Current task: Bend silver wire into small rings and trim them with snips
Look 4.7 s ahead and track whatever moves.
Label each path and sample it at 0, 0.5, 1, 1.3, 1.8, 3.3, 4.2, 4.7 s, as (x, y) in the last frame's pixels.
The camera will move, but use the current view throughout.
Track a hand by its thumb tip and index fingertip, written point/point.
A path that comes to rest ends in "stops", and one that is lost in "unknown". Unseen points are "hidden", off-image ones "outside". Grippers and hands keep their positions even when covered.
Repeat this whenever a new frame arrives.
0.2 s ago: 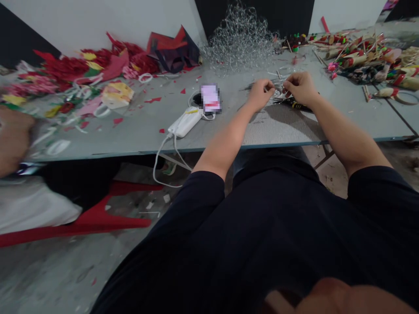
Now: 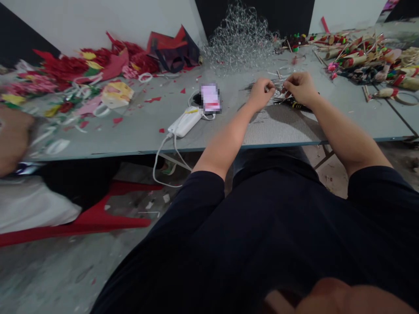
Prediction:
left hand: (278, 93)/(274, 91) (279, 93)/(275, 91) (280, 91)/(278, 91) (272, 91)/(272, 90) (272, 89)/(273, 89) (278, 92)/(278, 91) (277, 91)/(276, 92) (268, 79)/(270, 86)

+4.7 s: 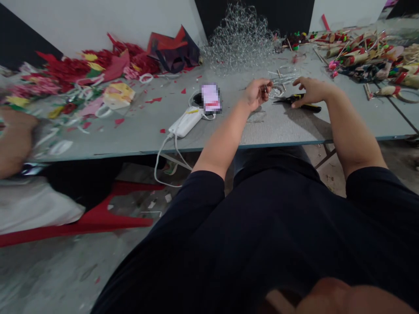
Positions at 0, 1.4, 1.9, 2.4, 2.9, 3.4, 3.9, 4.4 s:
black and yellow snips: (297, 101) (310, 68) (291, 80) (289, 81) (288, 81) (288, 82) (288, 82) (296, 75)
bent silver wire piece: (272, 89) (270, 82) (267, 78) stops
left hand: (269, 79)/(270, 85) (266, 66)/(264, 78) (262, 66)/(262, 75) (267, 68)/(263, 77) (271, 67)/(264, 79) (268, 69)/(265, 79) (266, 66)/(263, 79) (265, 62)/(263, 75)
right hand: (286, 97)/(296, 88) (301, 85)/(300, 76) (290, 95)/(294, 78) (280, 98)/(288, 79) (275, 94)/(288, 82) (279, 99)/(290, 85) (278, 98)/(290, 85) (293, 92)/(297, 79)

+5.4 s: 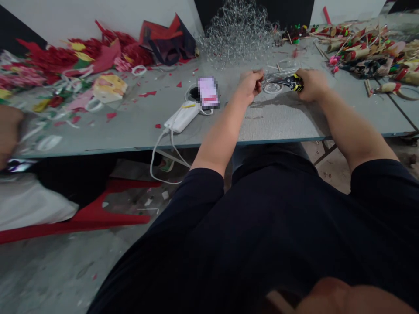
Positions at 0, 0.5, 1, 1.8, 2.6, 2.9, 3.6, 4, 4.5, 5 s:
black and yellow snips: (292, 83) (289, 83) (292, 78) (293, 82) (294, 82) (294, 83) (294, 83) (294, 82) (297, 83) (303, 78)
bent silver wire piece: (265, 78) (264, 75) (269, 71) (273, 72) (273, 73) (274, 73) (272, 78) (272, 79) (273, 83) (277, 96)
left hand: (265, 65)/(261, 75) (259, 59)/(259, 72) (277, 50)/(269, 73) (280, 58)/(271, 70) (274, 71)/(272, 72) (271, 72)/(272, 73) (272, 80)/(272, 80) (274, 79)/(271, 81) (277, 84)/(270, 84) (270, 98)/(272, 98)
right hand: (289, 95)/(294, 85) (283, 93)/(288, 85) (282, 90)/(289, 87) (292, 97)/(295, 90) (292, 98)/(296, 90) (291, 98)/(296, 91) (296, 96)/(301, 90) (299, 96)/(302, 89) (297, 96)/(297, 89) (306, 91)/(303, 85)

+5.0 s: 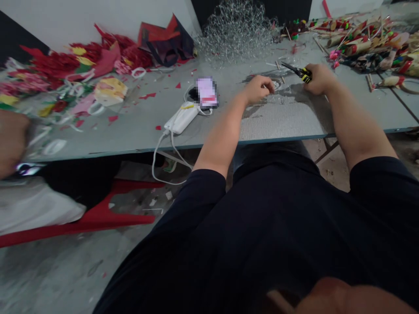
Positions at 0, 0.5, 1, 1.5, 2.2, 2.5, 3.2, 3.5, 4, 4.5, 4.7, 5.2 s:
black and yellow snips: (302, 74) (302, 75) (301, 76) (300, 70) (308, 64) (306, 66) (300, 71) stops
bent silver wire piece: (276, 94) (276, 97) (274, 104) stops
long silver wire strand: hidden hidden hidden hidden hidden hidden (261, 50) (272, 59) (272, 71) stops
left hand: (270, 96)/(271, 96) (283, 89)/(274, 92) (272, 85)/(268, 91) (260, 75)/(249, 77) (253, 81)/(255, 83) (256, 80)/(258, 79) (264, 72)/(264, 73) (272, 75)/(268, 77) (271, 81)/(271, 81) (272, 80)/(271, 81) (271, 79)/(271, 80) (268, 83)/(270, 83)
right hand: (306, 88)/(303, 81) (299, 90)/(301, 83) (293, 92)/(298, 84) (291, 84)/(298, 77) (291, 76)/(301, 65) unknown

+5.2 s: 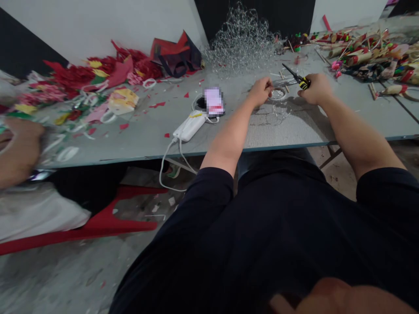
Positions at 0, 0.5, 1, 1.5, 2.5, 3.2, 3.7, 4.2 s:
black and yellow snips: (301, 81) (297, 84) (291, 92) (291, 91) (293, 91) (302, 64) (300, 67) (306, 64)
long silver wire strand: (278, 84) (270, 74) (274, 73) (277, 72) (278, 71) (284, 81) (285, 82) (291, 82)
left hand: (273, 92)/(274, 92) (272, 60)/(276, 81) (277, 62)/(277, 79) (282, 57)/(276, 77) (277, 60)/(275, 73) (290, 65)/(279, 79) (285, 74)/(281, 82) (299, 90)/(287, 93)
right hand: (298, 94)/(300, 89) (292, 97)/(294, 93) (286, 106)/(289, 99) (285, 103)/(290, 99) (288, 102)/(293, 99) (286, 81)/(295, 78) (283, 85)/(287, 78) (283, 75)/(289, 70)

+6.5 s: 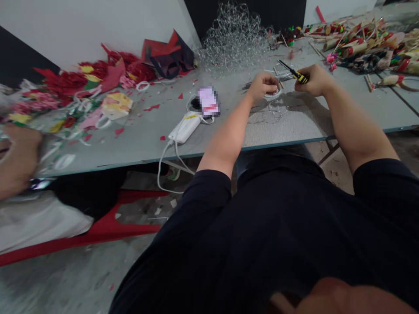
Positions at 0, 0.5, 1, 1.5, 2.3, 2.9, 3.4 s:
black and yellow snips: (298, 76) (297, 78) hidden hidden (297, 76) (293, 77) (288, 80)
long silver wire strand: (278, 82) (278, 79) (268, 85) (264, 88) (266, 76) (270, 73) (267, 67)
left hand: (281, 90)/(275, 86) (278, 88)/(274, 88) (270, 91)/(266, 88) (266, 95)/(262, 92) (270, 75)/(263, 80) (277, 72)/(269, 78) (272, 63)/(267, 71)

